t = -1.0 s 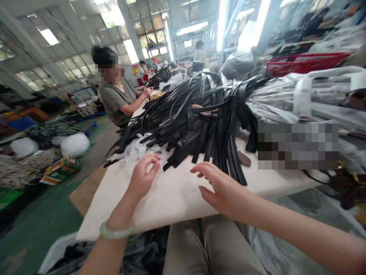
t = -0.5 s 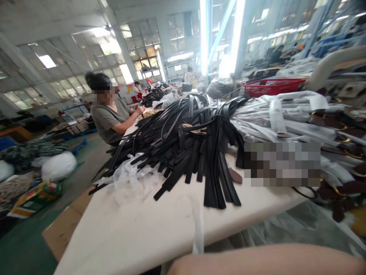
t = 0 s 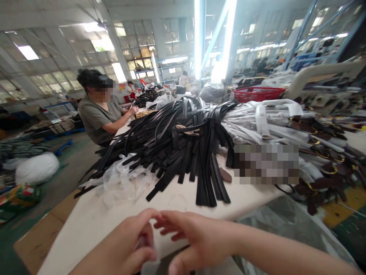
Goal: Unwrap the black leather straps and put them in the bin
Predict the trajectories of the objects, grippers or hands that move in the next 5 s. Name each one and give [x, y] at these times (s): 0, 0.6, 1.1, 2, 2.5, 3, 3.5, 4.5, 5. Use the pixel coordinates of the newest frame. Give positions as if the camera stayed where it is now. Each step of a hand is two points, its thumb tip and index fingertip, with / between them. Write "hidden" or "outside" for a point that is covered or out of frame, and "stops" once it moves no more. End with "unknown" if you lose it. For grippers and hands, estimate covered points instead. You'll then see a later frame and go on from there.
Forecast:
black leather strap: hidden hidden hidden [171, 169] [174, 149] [173, 150] [170, 155] [162, 175] [164, 171]
translucent plastic sleeve: [151, 252] [147, 176] [157, 191] [155, 193] [158, 195] [157, 195] [152, 191] [147, 207] [156, 192]
left hand: [150, 248]/[161, 233] [139, 165]/[134, 156] [157, 176]/[151, 162] [160, 176]/[157, 183] [162, 179]/[162, 183] [161, 178]/[161, 182] [160, 177]/[161, 184] [154, 195]/[151, 202] [160, 179]/[160, 191]
right hand: outside/[158, 231] [148, 177]/[153, 185] [150, 186]/[155, 192] [176, 154]/[185, 158] [172, 146]/[171, 153] [170, 148]/[169, 155] [158, 170]/[156, 174] [159, 169]/[156, 177] [159, 169]/[152, 177]

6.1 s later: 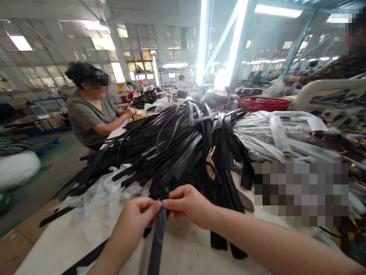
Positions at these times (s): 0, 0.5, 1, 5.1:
translucent plastic sleeve: [157, 244] [155, 258] [154, 254] hidden
left hand: [166, 202]/[163, 215] [169, 201]/[162, 215] [166, 207]/[162, 226] unknown
right hand: [161, 205]/[162, 209] [167, 188]/[172, 190] [170, 189]/[172, 196] outside/[139, 246]

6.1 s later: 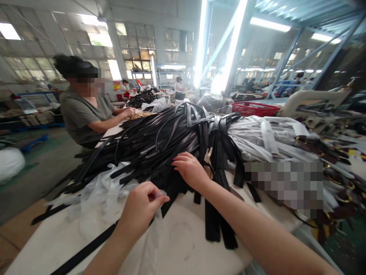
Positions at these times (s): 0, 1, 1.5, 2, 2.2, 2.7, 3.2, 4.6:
black leather strap: [174, 180] [177, 187] [187, 199] outside outside hidden hidden hidden
translucent plastic sleeve: [154, 233] [157, 231] outside outside hidden hidden hidden hidden
black leather strap: [100, 241] [100, 241] [100, 241] [100, 241] [100, 241] [100, 241] [100, 241] [122, 258]
left hand: [167, 195]/[158, 202] [165, 196]/[165, 207] unknown
right hand: [175, 168]/[170, 165] [169, 193]/[169, 197] outside outside outside unknown

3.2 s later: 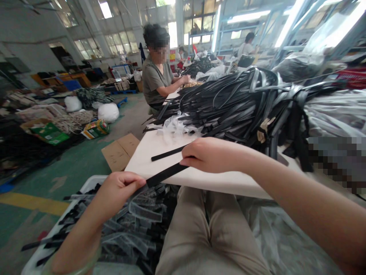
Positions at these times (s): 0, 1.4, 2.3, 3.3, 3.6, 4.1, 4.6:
black leather strap: [177, 150] [186, 146] [195, 156] [208, 135] [204, 139] [212, 135] [209, 141]
translucent plastic sleeve: hidden hidden [192, 112] [211, 129] [211, 130] [203, 127] [202, 127]
left hand: [149, 180]/[147, 191] [129, 164]/[130, 164] [202, 115]/[200, 110] [213, 127]/[212, 128] [211, 127]/[209, 134] [207, 127]/[202, 132] [206, 126]/[201, 132]
right hand: [179, 163]/[188, 168] [196, 147]/[195, 146] [199, 153]/[198, 154] [217, 129]/[218, 130] [219, 132]/[218, 131] [231, 118]/[240, 126] [231, 122]/[243, 128]

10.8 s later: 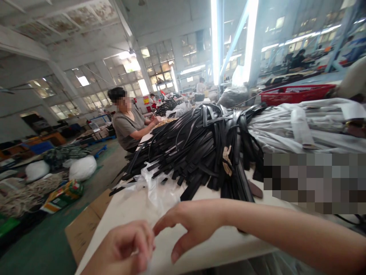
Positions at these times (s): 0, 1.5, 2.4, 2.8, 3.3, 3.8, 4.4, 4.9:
black leather strap: hidden [187, 173] [187, 187] [187, 186] [185, 190] [151, 223] [138, 216] [105, 239]
translucent plastic sleeve: hidden [173, 195] [179, 198] [178, 199] [169, 210] [133, 245] [117, 238] outside
right hand: [173, 256]/[155, 233] [192, 170]/[191, 174] [190, 187]/[191, 186] [192, 185]/[196, 187] [193, 184]/[197, 186] [161, 211]/[172, 209] [154, 203]/[162, 206] [128, 213]/[146, 213]

